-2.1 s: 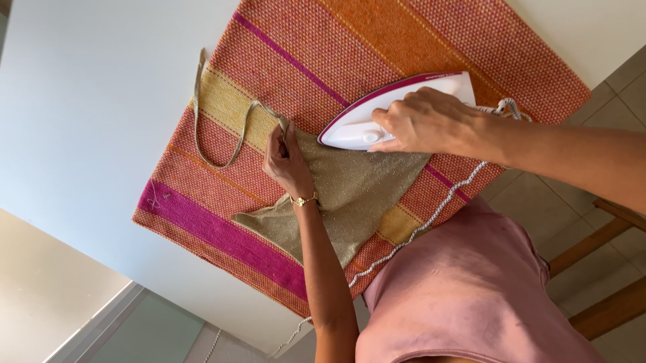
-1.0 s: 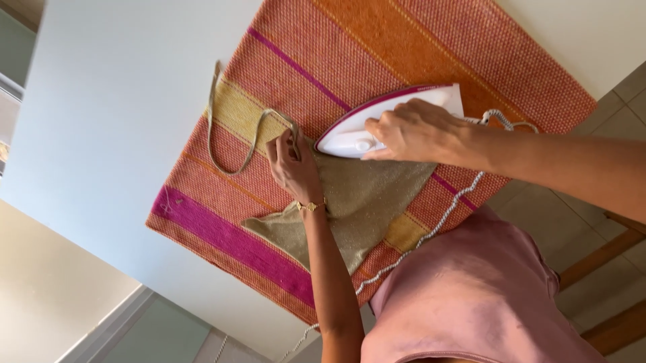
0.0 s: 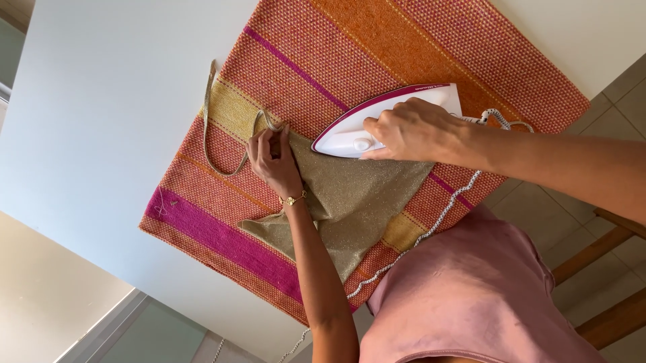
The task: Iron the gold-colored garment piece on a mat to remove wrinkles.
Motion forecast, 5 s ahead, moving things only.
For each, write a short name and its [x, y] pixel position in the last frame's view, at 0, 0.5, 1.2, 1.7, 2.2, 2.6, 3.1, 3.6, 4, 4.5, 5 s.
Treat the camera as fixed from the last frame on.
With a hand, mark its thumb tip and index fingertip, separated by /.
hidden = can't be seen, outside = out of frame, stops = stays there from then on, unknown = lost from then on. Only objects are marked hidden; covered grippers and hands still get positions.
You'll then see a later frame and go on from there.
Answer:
white and magenta clothes iron: [388, 123] [380, 126] [365, 130] [365, 131] [365, 138] stops
shimmery gold top with straps: [346, 199] [346, 198] [344, 198] [341, 211] stops
left hand: [284, 129]/[275, 129] [284, 128]/[274, 129] [263, 122]/[258, 126] [151, 75]/[156, 71] [190, 155]/[163, 146] [196, 194]/[177, 183] [193, 199]/[176, 185] stops
right hand: [371, 155]/[381, 137] [361, 153]/[375, 136] [344, 153]/[359, 135] [341, 153]/[359, 130] [341, 156]/[360, 133] [344, 153]/[363, 128] [348, 146]/[363, 124] [347, 144]/[358, 117] [348, 144]/[370, 126] [347, 146]/[355, 117] [350, 145]/[364, 120]

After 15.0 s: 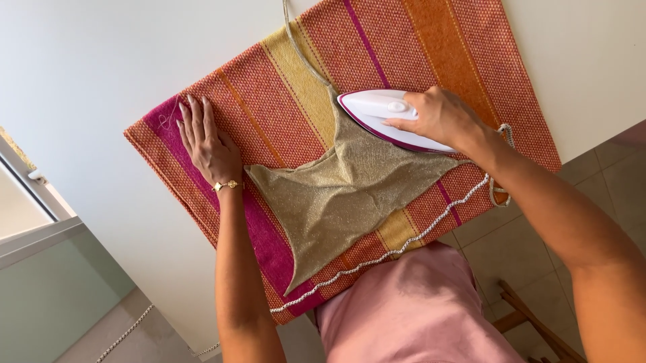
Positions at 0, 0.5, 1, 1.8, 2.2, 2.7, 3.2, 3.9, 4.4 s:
right hand: [391, 120]/[407, 113] [391, 122]/[408, 114] [392, 123]/[408, 115] [382, 118]/[399, 108] [381, 116]/[398, 107] [383, 115]/[398, 108] [382, 121]/[398, 112] [381, 120]/[401, 114] [379, 120]/[393, 101]

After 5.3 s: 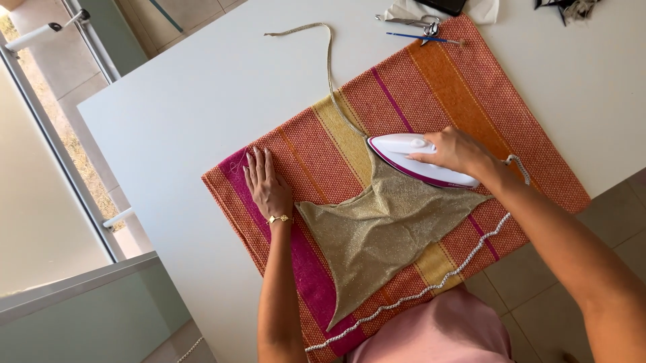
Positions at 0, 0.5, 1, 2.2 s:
left hand: [272, 173]/[265, 149] [273, 174]/[266, 150] [272, 174]/[267, 150] [363, 122]/[347, 129]

